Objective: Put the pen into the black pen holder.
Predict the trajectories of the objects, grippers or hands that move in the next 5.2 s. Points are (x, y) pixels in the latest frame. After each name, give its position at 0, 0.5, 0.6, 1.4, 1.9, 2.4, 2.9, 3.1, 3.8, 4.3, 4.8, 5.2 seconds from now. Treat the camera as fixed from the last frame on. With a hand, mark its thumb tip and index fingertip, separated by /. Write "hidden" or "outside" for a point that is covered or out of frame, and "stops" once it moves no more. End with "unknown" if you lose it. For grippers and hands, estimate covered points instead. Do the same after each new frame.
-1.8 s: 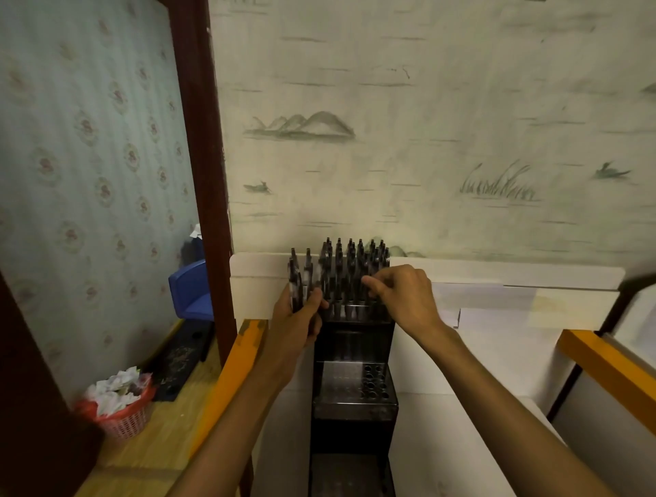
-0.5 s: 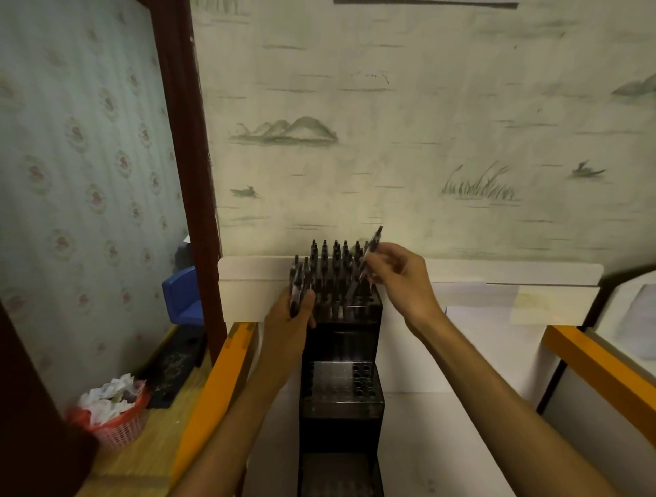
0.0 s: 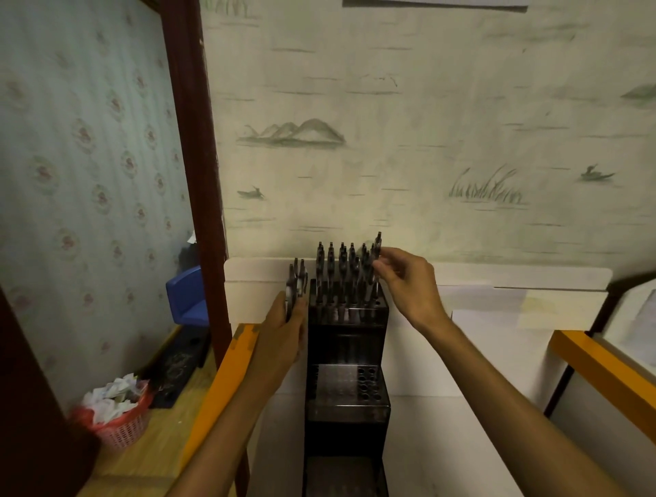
bunch of black pens: (295, 286) (300, 284) (301, 284) (329, 289) (330, 288) (298, 286) (302, 289) (302, 293) (299, 320) (287, 328) hidden hidden
black pen: (375, 260) (371, 284) (371, 285) hidden hidden hidden hidden hidden hidden hidden hidden hidden
black pen: hidden hidden hidden (350, 284) (363, 267) (386, 256) (379, 276) (376, 284) hidden hidden hidden hidden
black pen: hidden hidden hidden hidden hidden hidden hidden hidden (321, 314) (310, 328) (318, 335) (314, 351)
left hand: (302, 298)/(309, 307) (304, 297)/(312, 304) (305, 299)/(316, 304) (334, 299)/(346, 305) (335, 294)/(346, 304) (303, 296)/(312, 302) (306, 299)/(313, 302) (306, 303)/(316, 303) (307, 324)/(321, 333) (300, 335)/(312, 359) (280, 338)/(279, 354) (281, 342)/(272, 360)
right hand: (375, 262)/(376, 247) (367, 283)/(366, 278) (367, 283)/(365, 284) (359, 285)/(353, 281) (370, 263)/(363, 266) (387, 260)/(387, 257) (381, 275)/(379, 273) (383, 288)/(378, 285) (334, 315)/(328, 309) (319, 330)/(313, 324) (326, 326)/(328, 319) (319, 341)/(320, 335)

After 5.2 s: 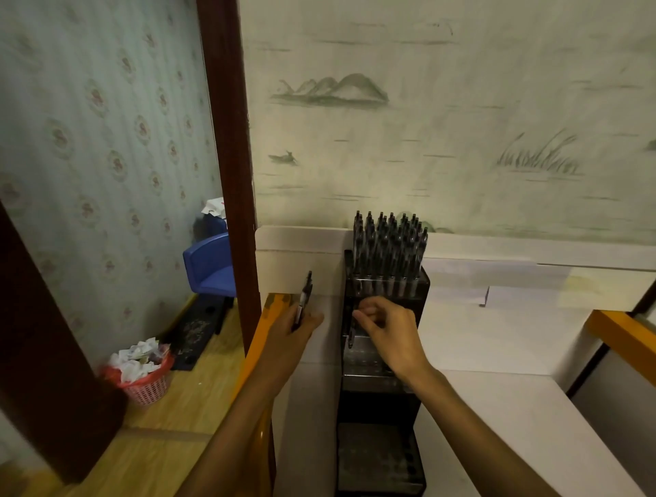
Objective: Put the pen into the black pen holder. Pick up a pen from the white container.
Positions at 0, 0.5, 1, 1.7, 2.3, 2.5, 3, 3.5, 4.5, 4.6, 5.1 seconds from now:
black pen: (354, 323) (349, 333) (350, 336) (350, 336) (350, 336) (350, 336) hidden hidden hidden hidden hidden
black pen: (303, 298) (313, 298) (330, 303) (368, 309) (364, 322) (362, 328) hidden hidden hidden hidden hidden
left hand: (318, 313)/(309, 330) (306, 316)/(313, 328) (319, 322)/(328, 322) (338, 325)/(341, 315) (336, 336)/(336, 322) (337, 341)/(337, 324) (380, 351)/(383, 330) (642, 451)/(635, 409) outside outside outside
right hand: (355, 313)/(356, 307) (350, 327)/(352, 321) (343, 311)/(337, 302) (372, 295)/(374, 286) (371, 312)/(371, 302) (367, 318)/(368, 313) (412, 337)/(412, 327) outside outside outside outside

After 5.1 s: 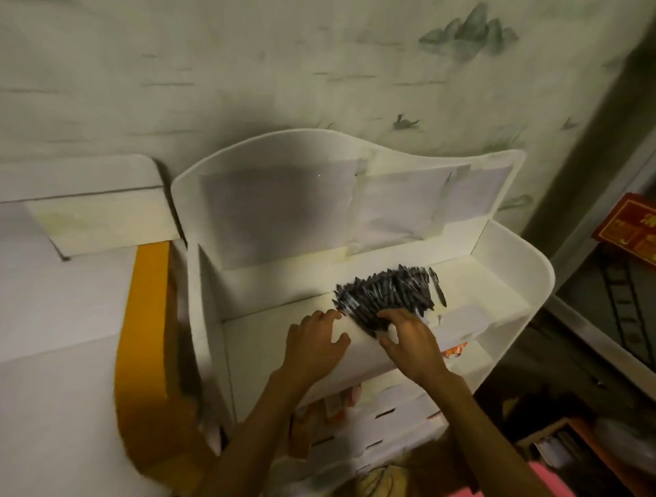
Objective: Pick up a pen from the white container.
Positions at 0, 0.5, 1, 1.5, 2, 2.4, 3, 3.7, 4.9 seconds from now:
bunch of black pens: hidden (348, 306) (350, 305) (343, 302) (331, 295) (346, 300) (333, 289) (329, 296) outside
left hand: (346, 332)/(341, 314) (357, 312)/(340, 317) (364, 303)/(345, 320) (349, 310)/(343, 319) (342, 305)/(337, 310) (364, 307)/(349, 315) (348, 305)/(342, 299) (341, 296)/(346, 309) outside
right hand: (380, 334)/(380, 314) (389, 301)/(384, 289) (394, 294)/(387, 286) (398, 291)/(391, 284) (401, 290)/(393, 282) (406, 289)/(398, 281) (402, 291)/(394, 282) (401, 289)/(391, 277) (17, 421)/outside

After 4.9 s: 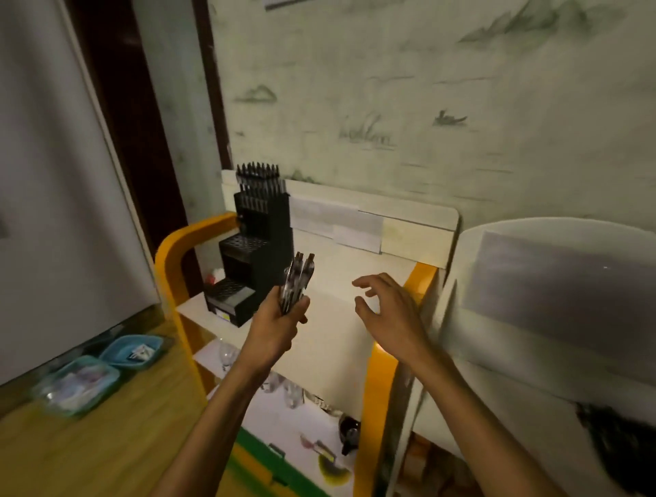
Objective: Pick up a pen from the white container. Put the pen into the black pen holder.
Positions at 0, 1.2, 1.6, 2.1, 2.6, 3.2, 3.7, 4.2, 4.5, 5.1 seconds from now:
bunch of black pens: (296, 283) (196, 212) (212, 208) (226, 212) (220, 205) (216, 205) (223, 212) stops
black pen: hidden (194, 201) (201, 196) (194, 191) (182, 184) (194, 192) (207, 207) (209, 213) (191, 204) (191, 204)
left hand: (305, 296)/(302, 295) (201, 220)/(205, 225) (215, 214)/(220, 219) (226, 216)/(233, 218) (218, 207)/(229, 209) (213, 208)/(221, 218) (221, 218)/(224, 227) (220, 218)/(221, 224) (220, 218)/(219, 226) (220, 217)/(226, 221)
right hand: (357, 299)/(352, 284) (233, 231)/(232, 223) (240, 224)/(240, 220) (230, 209)/(230, 210) (224, 203)/(229, 203) (239, 208)/(242, 204) (243, 223)/(248, 221) (245, 228)/(249, 226) (237, 216)/(235, 214) (233, 205)/(236, 203)

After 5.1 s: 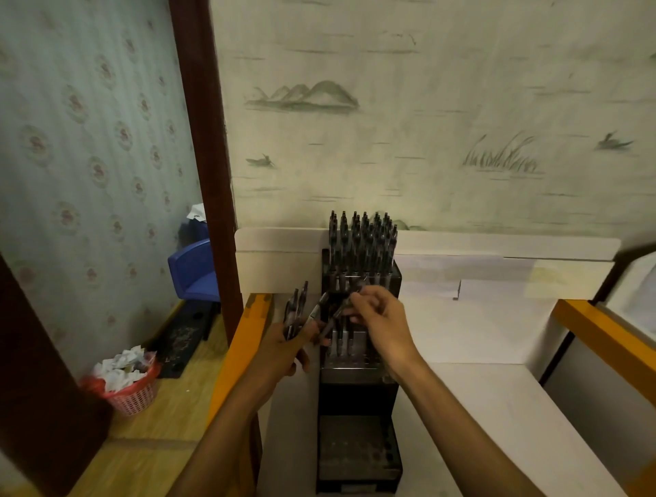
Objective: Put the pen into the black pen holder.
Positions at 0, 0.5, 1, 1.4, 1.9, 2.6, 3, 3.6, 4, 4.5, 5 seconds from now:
bunch of black pens: (298, 312) (295, 311) (297, 315) (298, 316) (296, 318) (296, 315) (296, 308) (298, 311) (305, 314) (331, 319) hidden
black pen: (343, 306) (372, 308) (364, 328) stops
black pen: (316, 309) (309, 310) (314, 311) (318, 313) (325, 312) (386, 305) (379, 308) (378, 326) (376, 332) stops
black pen: hidden hidden hidden hidden hidden (306, 307) (304, 300) (307, 303) (317, 308) (352, 309) (394, 298)
left hand: (312, 321)/(320, 324) (306, 325)/(300, 345) (305, 325)/(310, 336) (305, 327)/(308, 343) (308, 326)/(318, 332) (303, 325)/(311, 335) (295, 321)/(307, 323) (297, 322)/(309, 326) (305, 323)/(312, 330) (344, 323)/(345, 326) (328, 318)/(334, 319)
right hand: (354, 296)/(352, 291) (374, 299)/(374, 286) (364, 321)/(362, 316) (358, 316)/(360, 320) (329, 319)/(325, 310) (393, 292)/(390, 285) (382, 304)/(381, 290) (376, 324)/(375, 320) (383, 324)/(381, 323) (354, 307)/(354, 306) (403, 286)/(396, 284)

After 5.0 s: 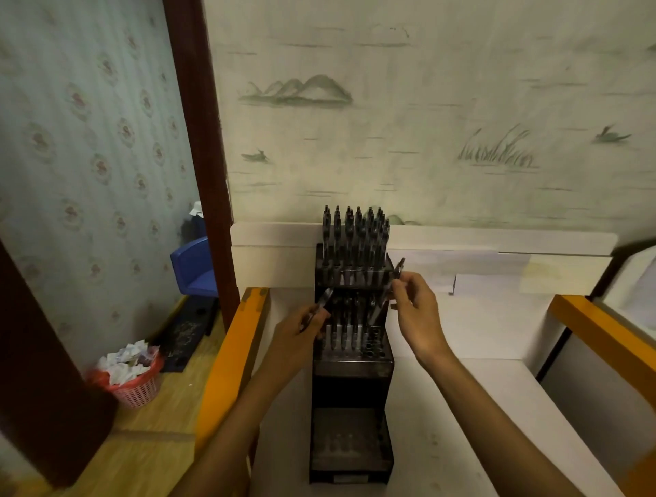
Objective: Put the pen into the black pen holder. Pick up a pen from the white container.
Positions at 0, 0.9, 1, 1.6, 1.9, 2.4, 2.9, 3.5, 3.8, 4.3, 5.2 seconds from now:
black pen: (386, 292) (381, 320) (380, 323) hidden hidden hidden hidden hidden hidden hidden hidden
black pen: (319, 306) (296, 310) (297, 310) (318, 307) (328, 307) (331, 306) (328, 312) (326, 323) (325, 330) hidden hidden
left hand: (320, 312)/(327, 313) (301, 314)/(307, 319) (302, 312)/(307, 320) (317, 317)/(318, 321) (328, 322)/(327, 320) (308, 314)/(312, 305) (302, 314)/(307, 303) (298, 314)/(301, 303) (301, 313)/(304, 304) (397, 341)/(406, 322) outside
right hand: (395, 280)/(388, 278) (381, 312)/(380, 307) (381, 316)/(380, 312) (353, 310)/(349, 310) (330, 303)/(330, 302) (339, 289)/(342, 284) (330, 303)/(331, 297) (325, 316)/(330, 310) (329, 327)/(334, 322) (422, 354)/(427, 341) outside

